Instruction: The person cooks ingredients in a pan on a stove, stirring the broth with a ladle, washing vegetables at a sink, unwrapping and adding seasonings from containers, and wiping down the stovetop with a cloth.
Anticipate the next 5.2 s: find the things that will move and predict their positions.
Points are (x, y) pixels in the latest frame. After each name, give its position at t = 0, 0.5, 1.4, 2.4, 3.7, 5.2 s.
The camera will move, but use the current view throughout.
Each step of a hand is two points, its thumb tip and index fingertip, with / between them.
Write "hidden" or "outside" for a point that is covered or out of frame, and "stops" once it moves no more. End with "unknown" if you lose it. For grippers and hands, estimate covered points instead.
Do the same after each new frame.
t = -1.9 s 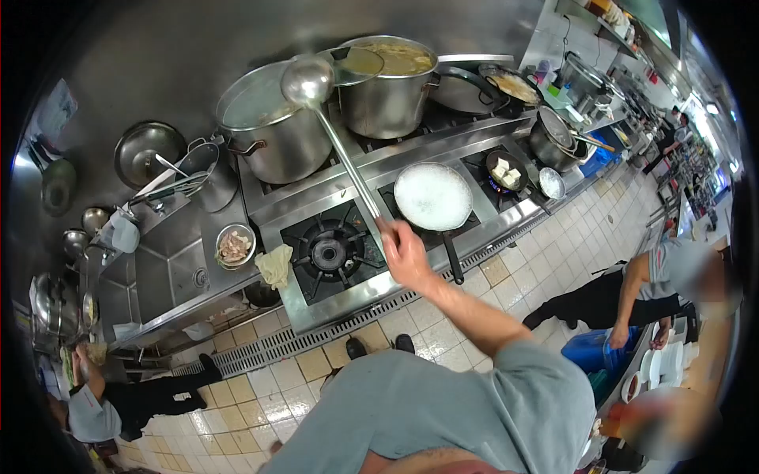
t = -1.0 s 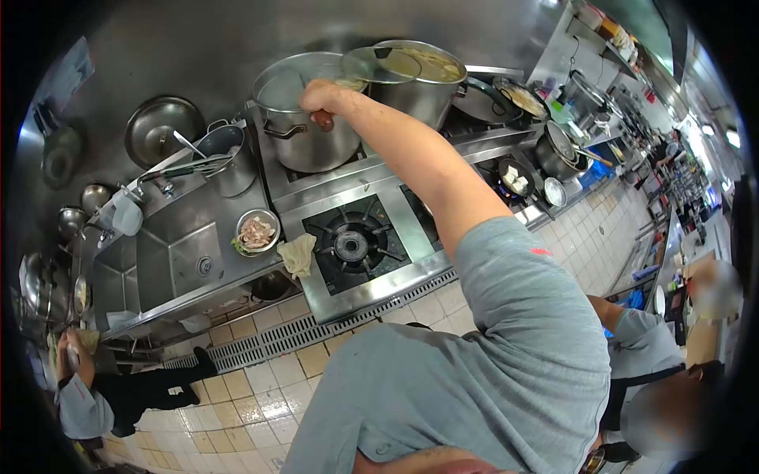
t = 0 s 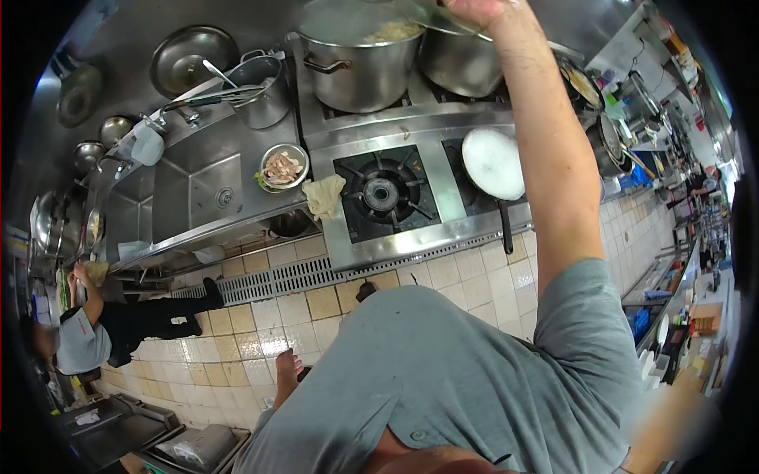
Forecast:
long steel ladle with wooden handle: (425, 12) (553, 132) (537, 209) (531, 207) hidden (561, 207)
shallow steel bowl with white residue: (593, 185) (593, 185) (593, 185) (615, 185) outside hidden
left hand: (292, 345)/(292, 346) (306, 313)/(306, 316) (552, 253)/(552, 256) (531, 258)/(523, 262) outside (511, 222)/(510, 231)
right hand: outside (591, 145)/(569, 148) (579, 226)/(574, 224) (626, 201)/(622, 197) (522, 245)/(527, 253) (572, 247)/(569, 235)

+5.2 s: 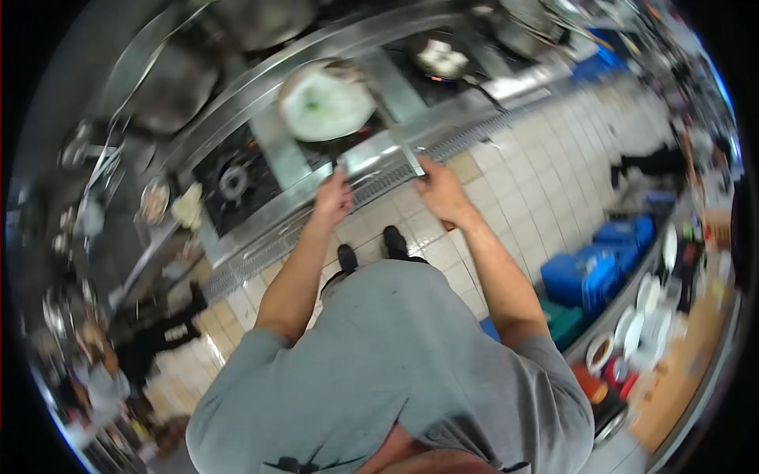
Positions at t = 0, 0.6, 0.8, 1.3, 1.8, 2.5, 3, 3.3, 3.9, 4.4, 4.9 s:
long steel ladle with wooden handle: (391, 124) (365, 142) (364, 141) (369, 115) (367, 95) (372, 96) (371, 120) (387, 126) (354, 142) (348, 129) (358, 125)
green leafy vegetable: (313, 105) (313, 105) (304, 110) (306, 93) (313, 106) (317, 104) (323, 106) (313, 104) (294, 101) (279, 83) (293, 83)
left hand: (338, 167)/(345, 176) (332, 167)/(339, 178) (333, 168)/(342, 178) (330, 177)/(340, 186) (333, 182)/(339, 192) (332, 181)/(339, 191) (332, 183)/(339, 191) (333, 182)/(341, 189) (333, 182)/(341, 189) (278, 125)/(271, 109) (282, 78)/(282, 72)
right hand: (417, 180)/(412, 161) (382, 170)/(378, 170) (388, 175)/(381, 172) (403, 163)/(395, 141) (410, 119)/(404, 118) (412, 131)/(398, 116) (406, 158)/(396, 148) (419, 168)/(412, 160) (399, 177)/(378, 173) (403, 172)/(378, 167) (409, 182)/(391, 168)

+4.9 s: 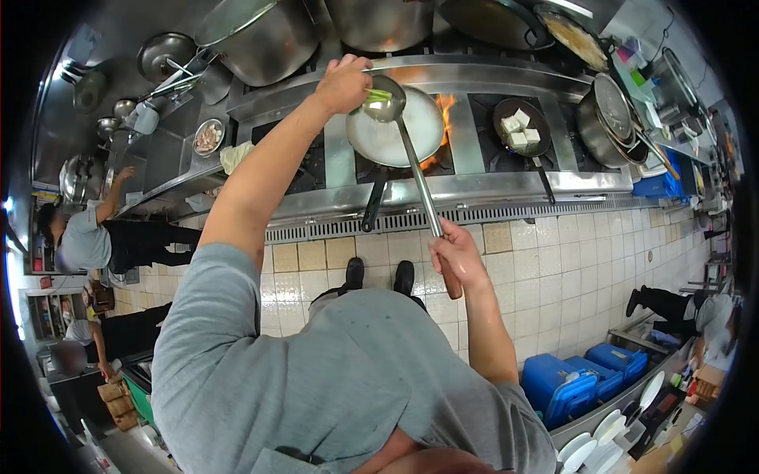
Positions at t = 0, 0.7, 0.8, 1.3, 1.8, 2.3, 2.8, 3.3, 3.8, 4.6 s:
long steel ladle with wooden handle: (414, 166) (476, 148) (473, 141) (469, 147) stops
green leafy vegetable: (376, 95) (339, 87) (328, 86) (227, 156) (137, 213) (138, 163) (163, 127) (165, 136) (158, 127) (161, 125)
left hand: (364, 91)/(366, 85) (330, 72)/(328, 71) (314, 71)/(312, 72) (199, 148)/(202, 144) (127, 211)/(121, 200) (129, 160)/(129, 157) (165, 119)/(171, 111) (178, 111)/(178, 104) (156, 122)/(161, 117) (160, 122)/(162, 118)
right hand: (434, 239)/(424, 219) (477, 187)/(474, 188) (478, 179)/(478, 179) (213, 140)/(216, 137) (132, 202)/(135, 196) (135, 159)/(136, 157) (160, 130)/(163, 125) (166, 132)/(170, 127) (158, 119)/(163, 116) (164, 121)/(165, 119)

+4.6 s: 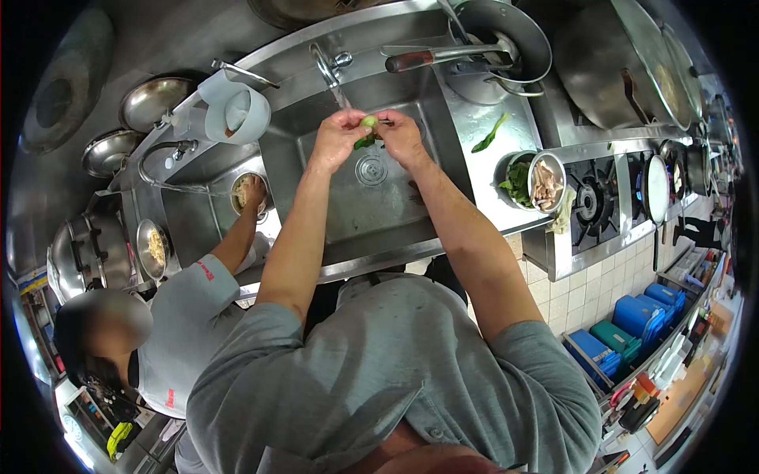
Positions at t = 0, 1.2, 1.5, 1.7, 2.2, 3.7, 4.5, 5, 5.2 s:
green leafy vegetable: (368, 130) (491, 215) (560, 314) (558, 351) (662, 272) (668, 245) (680, 350) stops
chrome faucet handle: (342, 60) (314, 71) (347, 67) (347, 67) (347, 67) hidden hidden hidden hidden
left hand: (368, 125)/(369, 113) (362, 78)/(345, 61) (338, 113)/(329, 102) (430, 187)/(424, 176) (594, 257)/(599, 251) (628, 270)/(629, 262) (650, 287)/(648, 283) (651, 289)/(650, 287) (652, 302)/(651, 300)
right hand: (373, 122)/(369, 116) (534, 249)/(541, 230) (581, 336)/(584, 331) (583, 368)/(585, 365) (677, 300)/(678, 298) (692, 272)/(693, 270) (689, 354)/(688, 358) (660, 390)/(666, 385) (649, 450)/(651, 451)

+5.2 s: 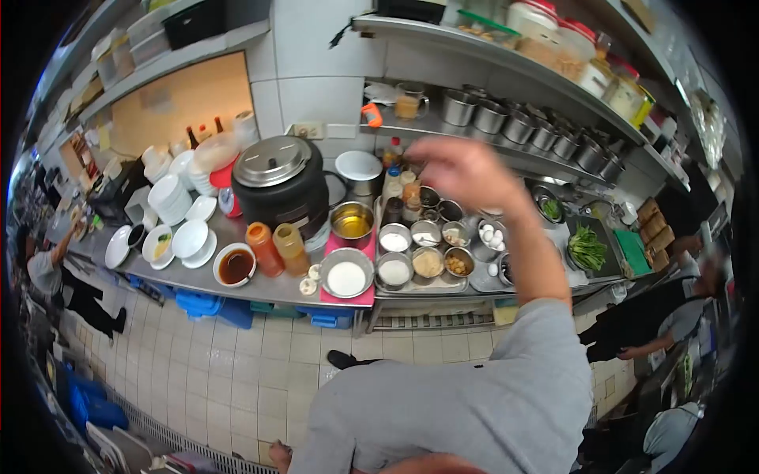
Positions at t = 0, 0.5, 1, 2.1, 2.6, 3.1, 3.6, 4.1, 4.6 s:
small gold foil seasoning packet: hidden hidden hidden outside outside outside outside outside (375, 467)
left hand: (277, 432)/(276, 433) (329, 401)/(325, 401) (386, 337)/(373, 335) outside outside outside outside outside (358, 469)/(362, 466)
right hand: (433, 171)/(414, 150) (567, 30)/(567, 28) (569, 25)/(570, 22) outside outside outside outside outside (580, 21)/(578, 17)

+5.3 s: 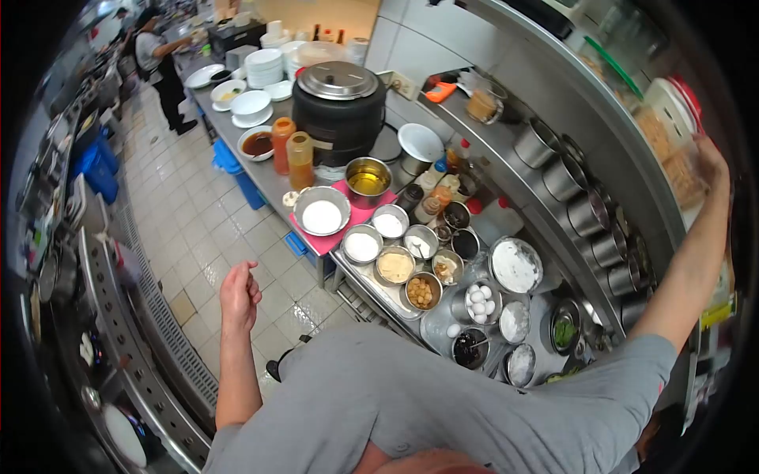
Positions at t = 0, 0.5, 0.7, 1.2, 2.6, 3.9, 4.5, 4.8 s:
small gold foil seasoning packet: hidden (294, 274) (223, 328) (148, 441) (131, 464) outside outside outside
left hand: (243, 262)/(252, 260) (288, 305)/(271, 279) (227, 338)/(209, 323) (156, 445)/(145, 440) (134, 466)/(129, 465) outside outside outside
right hand: (693, 129)/(687, 130) (306, 272)/(292, 262) (224, 320)/(212, 314) (145, 436)/(143, 434) (132, 462)/(130, 461) (129, 472)/(125, 471) outside outside

